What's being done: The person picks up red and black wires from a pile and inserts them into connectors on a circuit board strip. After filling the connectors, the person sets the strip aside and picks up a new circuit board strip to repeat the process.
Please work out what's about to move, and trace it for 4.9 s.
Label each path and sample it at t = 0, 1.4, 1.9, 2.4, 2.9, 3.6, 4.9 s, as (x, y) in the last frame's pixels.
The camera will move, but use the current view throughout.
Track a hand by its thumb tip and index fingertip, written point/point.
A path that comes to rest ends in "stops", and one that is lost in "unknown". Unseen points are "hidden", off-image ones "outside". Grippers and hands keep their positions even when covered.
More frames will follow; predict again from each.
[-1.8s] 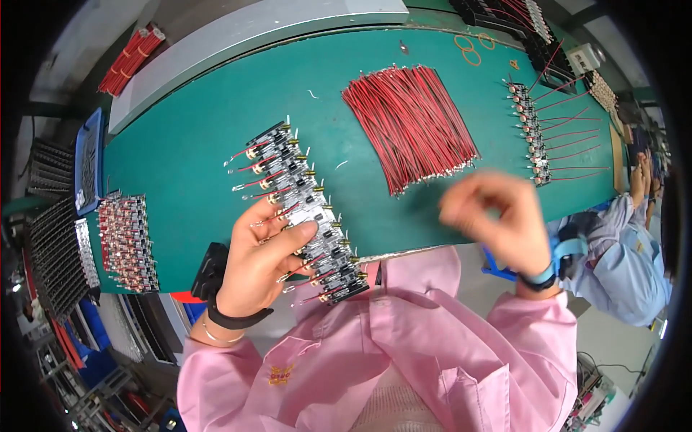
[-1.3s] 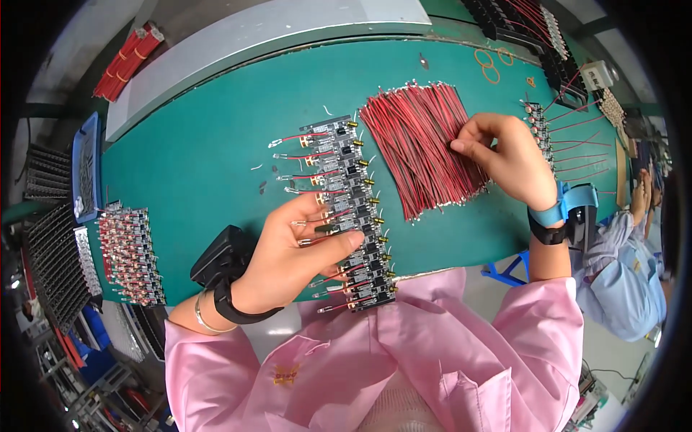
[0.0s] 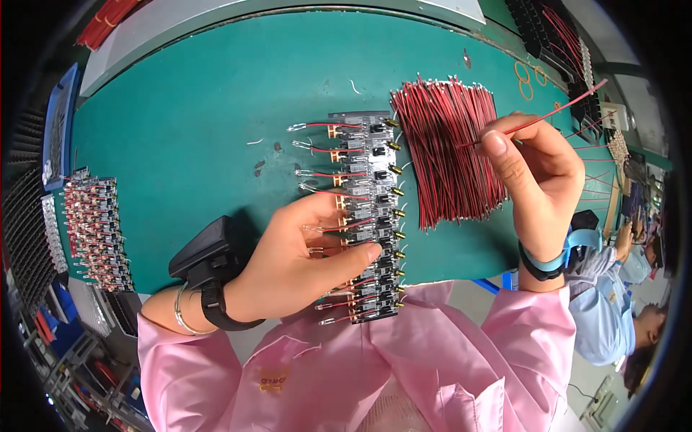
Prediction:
circuit board strip: (368, 214) (386, 232) (388, 232) (391, 233) (390, 236) (371, 229) (368, 224)
red and black wire: (530, 122) (527, 194) (531, 206) (532, 205) (523, 239) (311, 183) (456, 83)
left hand: (372, 255)/(376, 218) (380, 282)/(388, 247) (379, 286)/(389, 247) (380, 285)/(389, 244) (380, 286)/(390, 248) (375, 266)/(382, 228) (373, 261)/(374, 224)
right hand: (485, 137)/(486, 137) (446, 172)/(460, 175) (449, 173)/(464, 174) (451, 175)/(464, 172) (444, 180)/(455, 177) (463, 134)/(476, 129) (466, 128)/(476, 127)

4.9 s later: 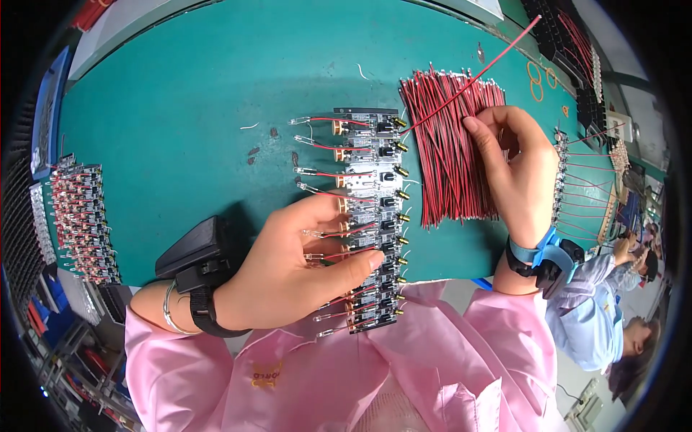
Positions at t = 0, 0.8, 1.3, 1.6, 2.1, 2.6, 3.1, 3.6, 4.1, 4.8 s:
circuit board strip: (372, 219) (372, 217) (376, 219) (379, 220) (380, 223) (383, 224) (386, 226) (386, 226) (386, 226) (375, 222)
red and black wire: (476, 78) (477, 75) (483, 76) (491, 82) (492, 86) (497, 93) (509, 106) (507, 108) (505, 109) (475, 95)
red and black wire: hidden (514, 167) (488, 152) (499, 171) (509, 182) (518, 197) (526, 198) (522, 216) (521, 223) (506, 168)
left hand: (376, 260)/(378, 220) (376, 263)/(379, 213) (379, 265)/(383, 211) (380, 271)/(386, 216) (378, 269)/(386, 221) (380, 274)/(389, 228) (381, 278)/(389, 231) unknown
right hand: (477, 125)/(488, 124) (519, 149)/(515, 128) (497, 184)/(478, 150) (452, 170)/(440, 152) (447, 175)/(457, 168) (455, 182)/(465, 181) (444, 182)/(455, 180) (440, 184)/(453, 189) (439, 183)/(451, 192) (482, 131)/(494, 131)

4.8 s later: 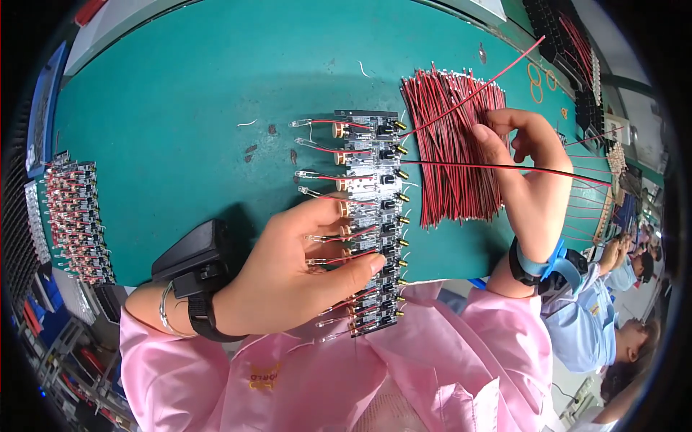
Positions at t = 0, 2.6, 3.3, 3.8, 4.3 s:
red and black wire: (476, 92) (481, 71) (483, 78) (484, 82) (490, 99)
red and black wire: (506, 166) (519, 157) (518, 162) (518, 166) (512, 163)
red and black wire: hidden (502, 177) (511, 212) (504, 241) (506, 244)
right hand: (482, 129)/(493, 129) (431, 179)/(433, 163) (424, 197)/(436, 188) (422, 196)/(439, 197) (421, 200)/(439, 201)

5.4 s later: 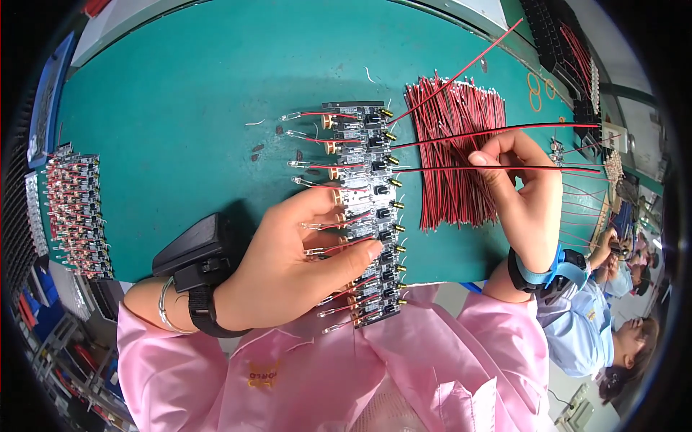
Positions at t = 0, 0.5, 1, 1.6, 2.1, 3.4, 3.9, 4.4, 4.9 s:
red and black wire: (460, 73) (452, 63) (455, 61) (466, 70) (470, 73) (469, 70) (466, 67) (475, 82) (466, 73)
red and black wire: (495, 131) (494, 117) (497, 119) (505, 134) (507, 140) (505, 137) (504, 132) (503, 150) (503, 140)
red and black wire: (497, 167) (501, 156) (502, 158) (505, 165) (507, 179) (506, 176) (506, 171) (502, 184) (503, 169)
red and black wire: hidden (510, 209) (479, 258) (491, 223) (498, 219) (480, 238) (485, 250) (486, 252) (492, 199)
right hand: (479, 156)/(488, 157) (510, 175)/(514, 141) (468, 227)/(450, 207) (428, 197)/(427, 184) (425, 203)/(434, 199) (421, 208)/(431, 200) (420, 208)/(430, 199) (419, 208)/(431, 207) (420, 214)/(432, 206)

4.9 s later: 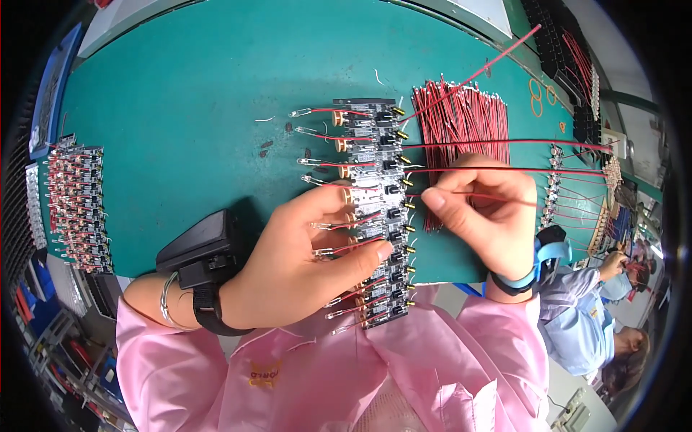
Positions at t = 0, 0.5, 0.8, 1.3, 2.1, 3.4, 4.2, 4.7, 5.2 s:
circuit board strip: (377, 210) (370, 201) (370, 201) (370, 200) stops
red and black wire: (475, 76) (445, 56) (445, 55) (450, 53) (429, 49) (445, 47) (444, 47) (457, 47) (461, 49)
red and black wire: (508, 140) (488, 109) (489, 109) (491, 111) (487, 93) (502, 102) (501, 101) (504, 112) (505, 119)
red and black wire: (508, 168) (495, 132) (496, 132) (497, 133) (493, 117) (505, 128) (505, 127) (506, 138) (505, 145)
red and black wire: (497, 198) (497, 187) (498, 188) (499, 189) (500, 177) (504, 187) stops
red and black wire: hidden hidden (468, 158) (474, 151) (511, 170) (497, 190) (502, 218) (503, 231) (502, 236)
left hand: (382, 250)/(385, 206) (379, 239)/(379, 195) (379, 239)/(379, 195) (380, 240)/(379, 196) (378, 236)/(377, 190) (383, 240)/(379, 190) stops
right hand: (428, 211)/(439, 204) (462, 162)/(478, 165) (463, 169)/(480, 172) (474, 157)/(477, 149) (507, 178)/(494, 158) (424, 211)/(430, 196) (420, 210)/(429, 198) stops

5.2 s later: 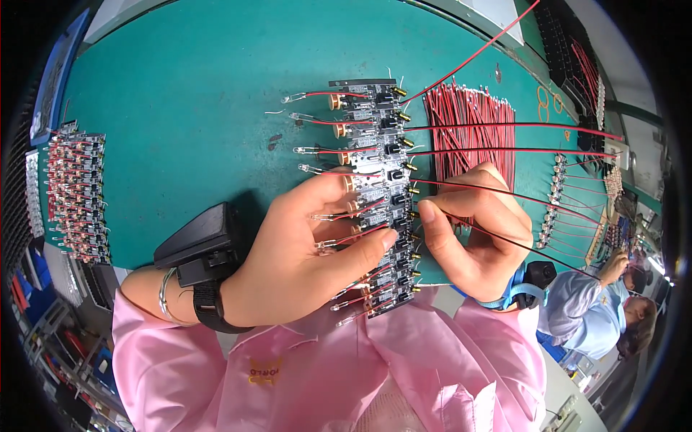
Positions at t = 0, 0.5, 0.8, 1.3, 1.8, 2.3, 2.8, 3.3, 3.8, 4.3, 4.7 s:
circuit board strip: (383, 195) (382, 198) (383, 198) (382, 198) (374, 193) (372, 190) (369, 189) (372, 188) (373, 188) (373, 190) (374, 195)
red and black wire: (477, 53) (469, 69) (473, 64) (476, 62) (436, 45) (420, 41) (412, 39) (416, 39) (421, 37) (425, 41) (429, 45)
red and black wire: (517, 124) (506, 131) (511, 126) (511, 129) (486, 89) (477, 69) (473, 63) (481, 66) (488, 69) (491, 74) (495, 82)
red and black wire: (516, 150) (503, 157) (509, 155) (510, 156) (492, 113) (483, 91) (480, 86) (487, 89) (495, 93) (497, 99) (500, 107)
red and black wire: (512, 193) (501, 201) (506, 190) (508, 196) (491, 151) (490, 140) (489, 137) (493, 139) (498, 144) (499, 148) (501, 157)
red and black wire: (509, 241) (503, 239) (509, 229) (511, 240) (494, 171) (498, 161) (497, 157) (503, 161) (506, 167) (505, 171) (506, 180)
red and black wire: hidden hidden hidden hidden hidden hidden (570, 145) (515, 199) (507, 196) (506, 198) (506, 214)
left hand: (389, 241)/(388, 191) (386, 240)/(386, 196) (390, 240)/(387, 194) (389, 239)/(388, 195) (388, 230)/(387, 188) (383, 219)/(385, 182) (380, 220)/(382, 180) (383, 221)/(383, 181) (386, 222)/(384, 185) (388, 226)/(383, 185) (387, 230)/(383, 189)
right hand: (426, 213)/(437, 204) (423, 215)/(430, 205) (426, 214)/(434, 205) (425, 214)/(434, 208) (464, 192)/(472, 178) (479, 152)/(485, 147) (566, 148)/(568, 130) (457, 216)/(446, 200) (434, 206)/(438, 191) (439, 211)/(447, 202) (428, 220)/(438, 213)

